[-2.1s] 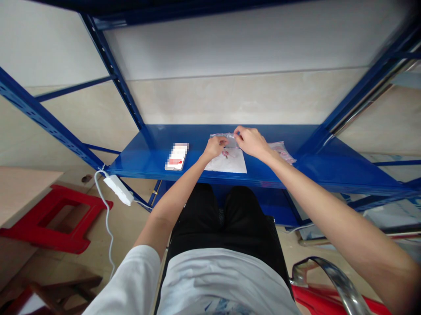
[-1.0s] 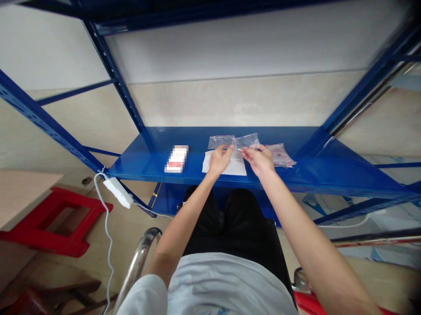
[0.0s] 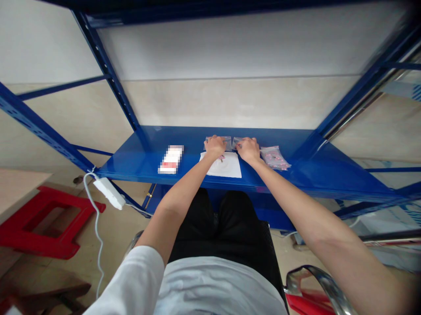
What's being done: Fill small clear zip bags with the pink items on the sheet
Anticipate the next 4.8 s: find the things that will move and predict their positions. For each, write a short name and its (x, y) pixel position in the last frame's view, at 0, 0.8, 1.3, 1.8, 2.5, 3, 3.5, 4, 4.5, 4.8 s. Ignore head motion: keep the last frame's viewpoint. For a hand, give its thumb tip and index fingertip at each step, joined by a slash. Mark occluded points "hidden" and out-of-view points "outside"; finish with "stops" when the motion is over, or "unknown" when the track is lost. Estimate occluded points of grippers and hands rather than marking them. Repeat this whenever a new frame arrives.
small clear zip bag: (274, 157) (274, 158) (276, 158) (276, 160) (243, 178) (246, 174) (244, 183) (244, 185) (247, 177) (238, 177)
left hand: (225, 143)/(225, 142) (270, 164)/(269, 157) (274, 167)/(273, 161) (257, 162)/(253, 157) (234, 174)/(235, 172) (251, 176)/(249, 177) (254, 186)/(247, 186) (244, 184)/(246, 186) (240, 178)/(241, 183) (231, 176)/(232, 181)
right hand: (236, 147)/(236, 146) (278, 154)/(280, 152) (285, 163)/(285, 161) (280, 167)/(285, 169) (242, 176)/(252, 170) (250, 173)/(251, 173) (246, 179)/(245, 181) (242, 181)/(243, 181) (244, 177)/(242, 180) (240, 177)/(237, 181)

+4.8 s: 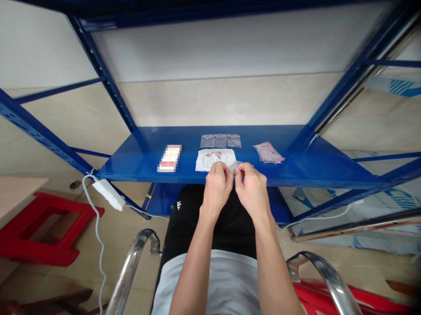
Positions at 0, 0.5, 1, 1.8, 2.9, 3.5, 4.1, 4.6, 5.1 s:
small clear zip bag: (234, 168) (228, 167) (225, 163) (216, 150) (213, 151) (225, 136) (216, 141) (209, 136) (207, 138)
left hand: (229, 170)/(229, 174) (222, 171)/(229, 169) (220, 170)/(223, 160) (207, 154)/(207, 147) (209, 159)/(208, 153) (201, 149)/(204, 147) (209, 141)/(210, 141) (202, 138)/(202, 131) (200, 139)/(202, 137)
right hand: (237, 170)/(234, 174) (230, 170)/(230, 175) (234, 161)/(235, 159) (222, 147)/(221, 149) (216, 147)/(213, 144) (227, 139)/(233, 138) (221, 144)/(223, 144) (216, 140)/(215, 136) (213, 142)/(211, 140)

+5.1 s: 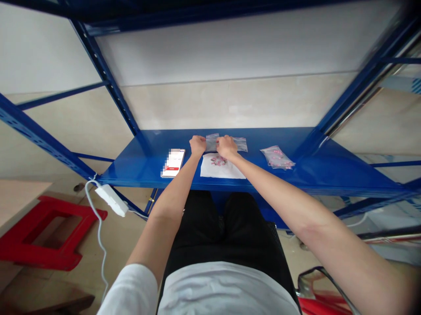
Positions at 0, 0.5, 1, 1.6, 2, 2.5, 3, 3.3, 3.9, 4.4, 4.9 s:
small clear zip bag: (278, 157) (278, 157) (279, 156) (285, 155) (258, 174) (248, 178) (244, 185) (245, 185) (247, 186) (249, 176) (246, 178)
left hand: (205, 143)/(207, 140) (248, 152)/(253, 150) (275, 166)/(277, 162) (271, 156)/(267, 148) (244, 169)/(243, 165) (242, 180)/(238, 180) (246, 183)/(241, 184) (243, 182)/(243, 185) (243, 182)/(245, 185) (239, 179)/(241, 183) (236, 182)/(245, 180)
right hand: (218, 146)/(216, 144) (280, 154)/(284, 148) (288, 162)/(290, 160) (294, 161)/(299, 162) (266, 177)/(269, 176) (255, 176)/(255, 173) (240, 178)/(239, 179) (242, 179)/(241, 179) (244, 179)/(242, 183) (247, 180)/(245, 185) (244, 181)/(245, 188)

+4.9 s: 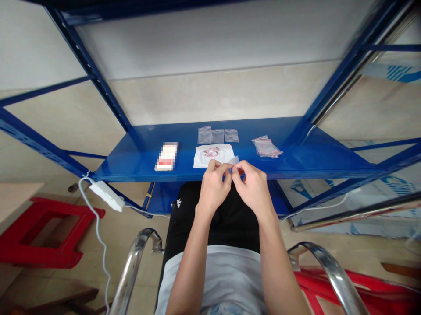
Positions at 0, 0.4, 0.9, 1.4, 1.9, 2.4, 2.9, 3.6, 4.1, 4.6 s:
small clear zip bag: (233, 164) (232, 167) (235, 169) (234, 145) (220, 141) (220, 140) (222, 141) (227, 138) (235, 136) (227, 132)
left hand: (227, 170)/(235, 168) (229, 168)/(230, 162) (229, 171)/(228, 164) (218, 153)/(218, 149) (217, 150)/(220, 145) (217, 149)/(220, 146) (216, 148)/(219, 146) (216, 145)/(219, 141) (225, 143)/(220, 134) (222, 129)/(225, 122)
right hand: (233, 169)/(234, 175) (246, 163)/(244, 160) (238, 173)/(241, 171) (237, 145)/(245, 145) (228, 141)/(224, 144) (226, 143)/(220, 138) (225, 143)/(227, 138) (230, 146)/(230, 147) (226, 145)/(233, 145) (232, 142)/(237, 135)

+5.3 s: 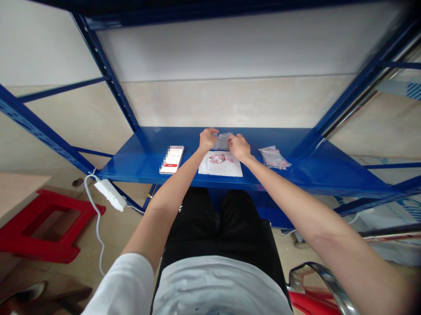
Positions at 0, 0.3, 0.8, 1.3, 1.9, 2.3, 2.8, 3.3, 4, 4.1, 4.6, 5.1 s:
small clear zip bag: (274, 158) (274, 158) (278, 158) (285, 154) (242, 175) (242, 183) (243, 189) stops
left hand: (215, 139)/(220, 134) (229, 142)/(235, 138) (272, 168)/(273, 163) (274, 165)/(282, 162) (231, 173)/(225, 160) (231, 178)/(231, 181) (243, 178)/(238, 181) (241, 178)/(238, 181) (238, 179)/(236, 182) (237, 180)/(236, 182) (236, 183)/(235, 186) (237, 183)/(238, 187)
right hand: (228, 145)/(226, 143) (252, 142)/(249, 140) (282, 165)/(284, 164) (290, 163)/(291, 163) (246, 174)/(248, 170) (248, 174)/(250, 168) (235, 183)/(235, 178) (240, 183)/(236, 178) (240, 181)/(236, 178) (237, 181)/(234, 179) (237, 183)/(236, 185) (239, 183)/(233, 183)

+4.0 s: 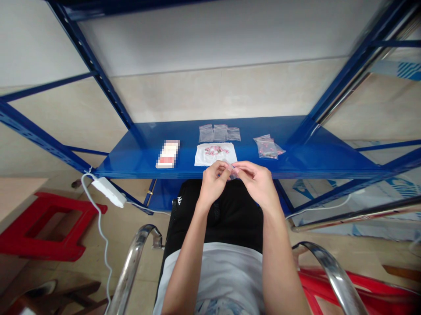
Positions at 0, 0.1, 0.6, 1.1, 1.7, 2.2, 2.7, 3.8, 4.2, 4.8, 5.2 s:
small clear zip bag: (232, 171) (231, 171) (231, 171) (233, 171) (234, 168) (229, 167) (228, 170) (222, 143) (222, 143) (222, 146) (230, 135)
left hand: (232, 168)/(231, 170) (232, 169)/(231, 171) (230, 171)/(230, 175) (232, 172)/(233, 176) (227, 166)/(235, 168) (220, 167)/(230, 163) (218, 172)/(224, 164) (215, 149)/(217, 135) (214, 149)/(217, 137) (216, 154)/(214, 145) (222, 144)/(218, 139)

